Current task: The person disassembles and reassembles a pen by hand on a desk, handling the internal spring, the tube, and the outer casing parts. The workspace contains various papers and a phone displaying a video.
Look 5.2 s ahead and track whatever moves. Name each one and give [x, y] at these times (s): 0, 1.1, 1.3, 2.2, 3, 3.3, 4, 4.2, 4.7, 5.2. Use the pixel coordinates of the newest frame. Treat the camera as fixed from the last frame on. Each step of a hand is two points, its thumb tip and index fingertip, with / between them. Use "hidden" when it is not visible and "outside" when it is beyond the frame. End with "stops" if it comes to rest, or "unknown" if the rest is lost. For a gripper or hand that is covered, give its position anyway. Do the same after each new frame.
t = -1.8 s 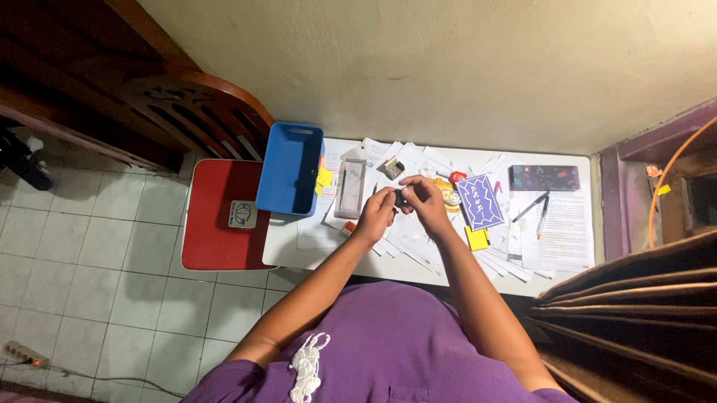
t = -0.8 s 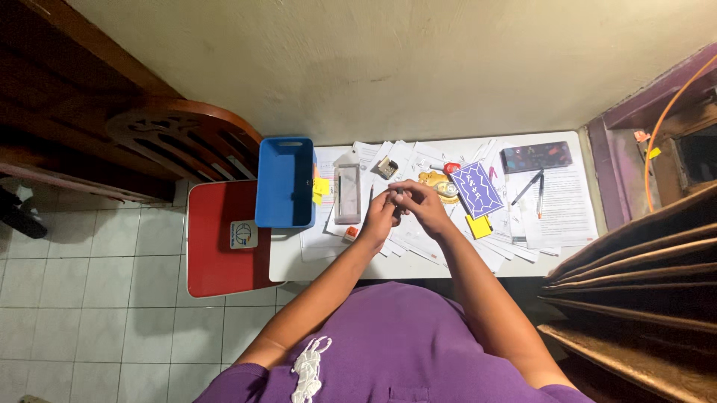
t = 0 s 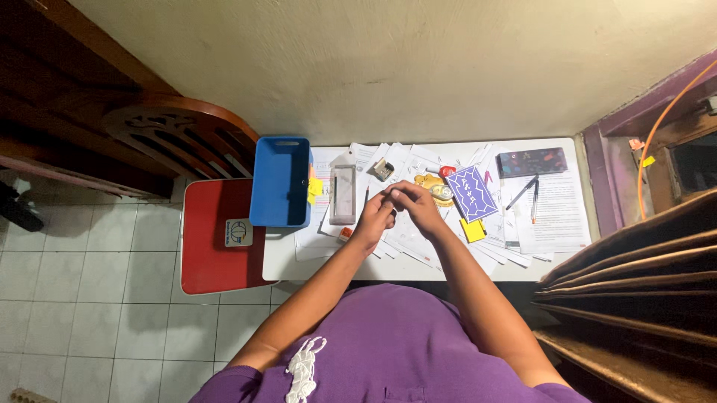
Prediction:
small dark pen part: [389, 198] [377, 200] [373, 201] [372, 202] [374, 202] [381, 199] [379, 206] [383, 205] [381, 199] [378, 200]
left hand: [392, 200]/[400, 195] [375, 194]/[381, 201] [365, 193]/[376, 203] [371, 199]/[381, 204] [364, 192]/[375, 205] [381, 198]/[386, 204] [368, 194]/[381, 210] [381, 200]/[388, 208] [374, 201]/[384, 194] [380, 203]/[385, 204]
right hand: [392, 196]/[387, 194] [381, 200]/[380, 195] [374, 206]/[376, 199] [374, 200]/[367, 196] [379, 205]/[370, 193] [385, 203]/[378, 190] [377, 214]/[371, 197] [380, 212]/[374, 200] [380, 202]/[378, 196] [382, 200]/[380, 195]

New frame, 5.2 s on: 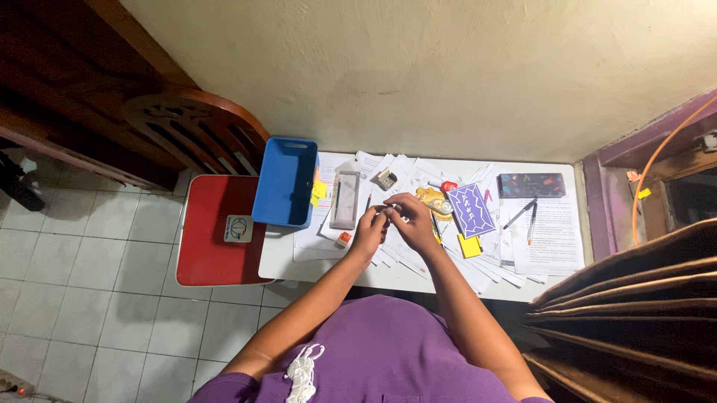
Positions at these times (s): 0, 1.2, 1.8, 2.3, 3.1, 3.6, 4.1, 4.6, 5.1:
right hand: [389, 209]/[388, 204] [395, 210]/[387, 203] [395, 208]/[393, 208] [397, 216]/[397, 204] [399, 216]/[394, 205] [395, 211]/[397, 214] [388, 208]/[386, 211] [384, 206]/[380, 201] [393, 189]/[388, 196]

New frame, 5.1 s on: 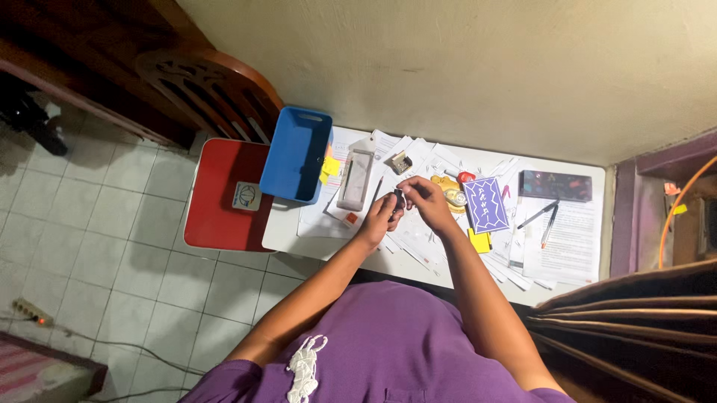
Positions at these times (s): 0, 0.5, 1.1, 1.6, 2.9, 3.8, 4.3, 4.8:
left hand: [392, 196]/[401, 208] [396, 197]/[406, 211] [397, 197]/[405, 201] [397, 195]/[407, 197] [403, 191]/[412, 200] [397, 189]/[405, 193] stops
right hand: [407, 184]/[400, 190] [405, 186]/[408, 194] [400, 200]/[398, 193] [404, 195]/[403, 192] [413, 185]/[410, 189] [405, 195]/[407, 190] stops

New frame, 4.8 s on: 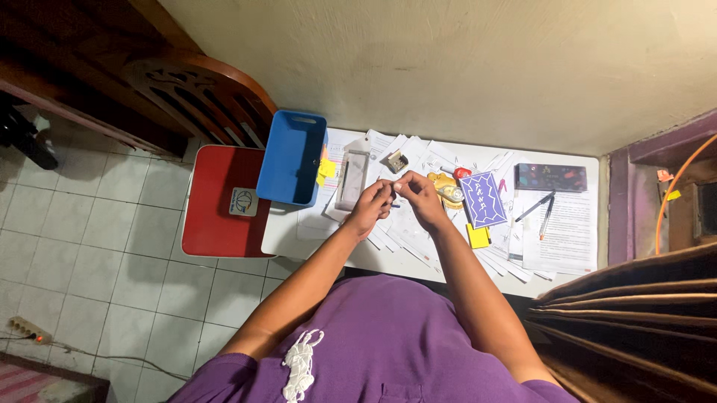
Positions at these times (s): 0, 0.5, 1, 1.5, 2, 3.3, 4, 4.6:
left hand: [389, 187]/[396, 188] [389, 191]/[393, 190] [383, 193]/[391, 197] [386, 198]/[391, 196] [375, 184]/[394, 191] [392, 194]/[389, 179] [400, 194]/[393, 171] [397, 196]/[398, 182]
right hand: [397, 187]/[397, 190] [399, 184]/[393, 180] [389, 203]/[381, 180] [390, 203]/[384, 182] [386, 205]/[381, 182] [393, 191]/[389, 186] [405, 190]/[396, 189] [393, 194]/[402, 185]

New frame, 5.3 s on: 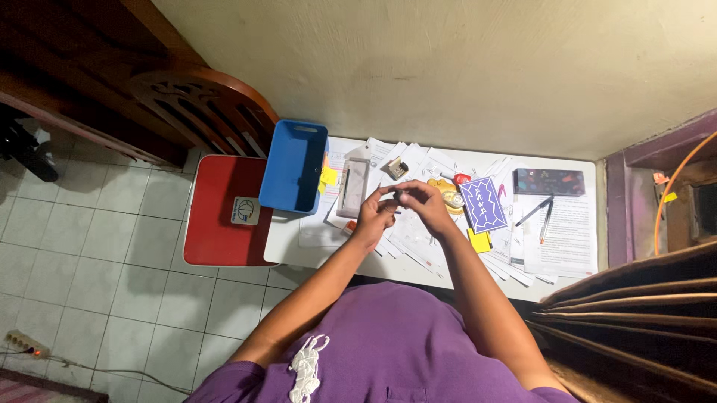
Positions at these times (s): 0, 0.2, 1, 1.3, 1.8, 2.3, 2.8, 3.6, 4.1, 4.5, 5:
small dark pen part: [397, 196] [399, 194] [402, 194] [398, 195] [393, 197] [386, 197] [385, 199] [380, 203] [387, 199] [392, 196] [408, 191]
left hand: [398, 201]/[399, 188] [396, 200]/[399, 189] [396, 198]/[401, 192] [398, 200]/[402, 196] [392, 196]/[397, 207] [379, 189]/[389, 203] [383, 202]/[390, 206] [380, 207]/[383, 209] [381, 195]/[389, 207] [383, 191]/[395, 199] [403, 189]/[415, 194]
right hand: [405, 194]/[400, 193] [400, 197]/[405, 193] [409, 191]/[403, 187] [404, 190]/[403, 191] [396, 197]/[388, 191] [384, 207]/[381, 188] [390, 204]/[383, 193] [384, 219]/[374, 198] [385, 210]/[380, 194] [404, 185]/[400, 190] [407, 193]/[405, 190]

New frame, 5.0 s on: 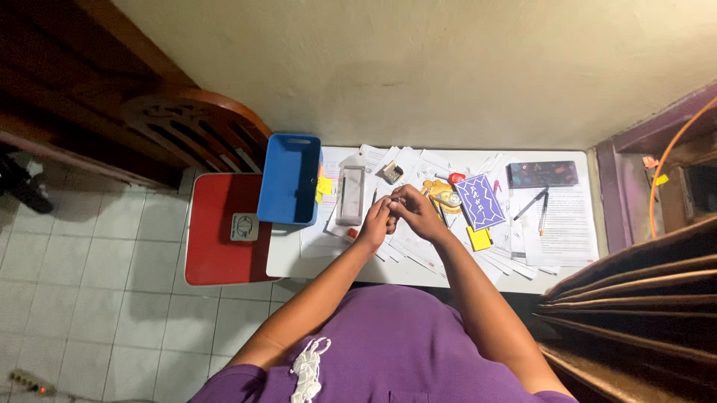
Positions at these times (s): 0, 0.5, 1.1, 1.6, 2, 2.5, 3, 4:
small dark pen part: [393, 201] [411, 206] [419, 209] [415, 207] [413, 206] [411, 203] [401, 201] [382, 198]
left hand: [388, 200]/[401, 204] [410, 210]/[415, 218] [418, 211]/[424, 219] [414, 205]/[423, 212] [412, 204]/[416, 213] [406, 202]/[415, 205] [402, 201]/[407, 192] [355, 196]/[379, 195]
right hand: [392, 204]/[390, 201] [414, 200]/[413, 209] [421, 198]/[422, 210] [416, 201]/[415, 209] [421, 206]/[413, 203] [422, 192]/[408, 197] [408, 201]/[401, 198] [388, 203]/[386, 195]

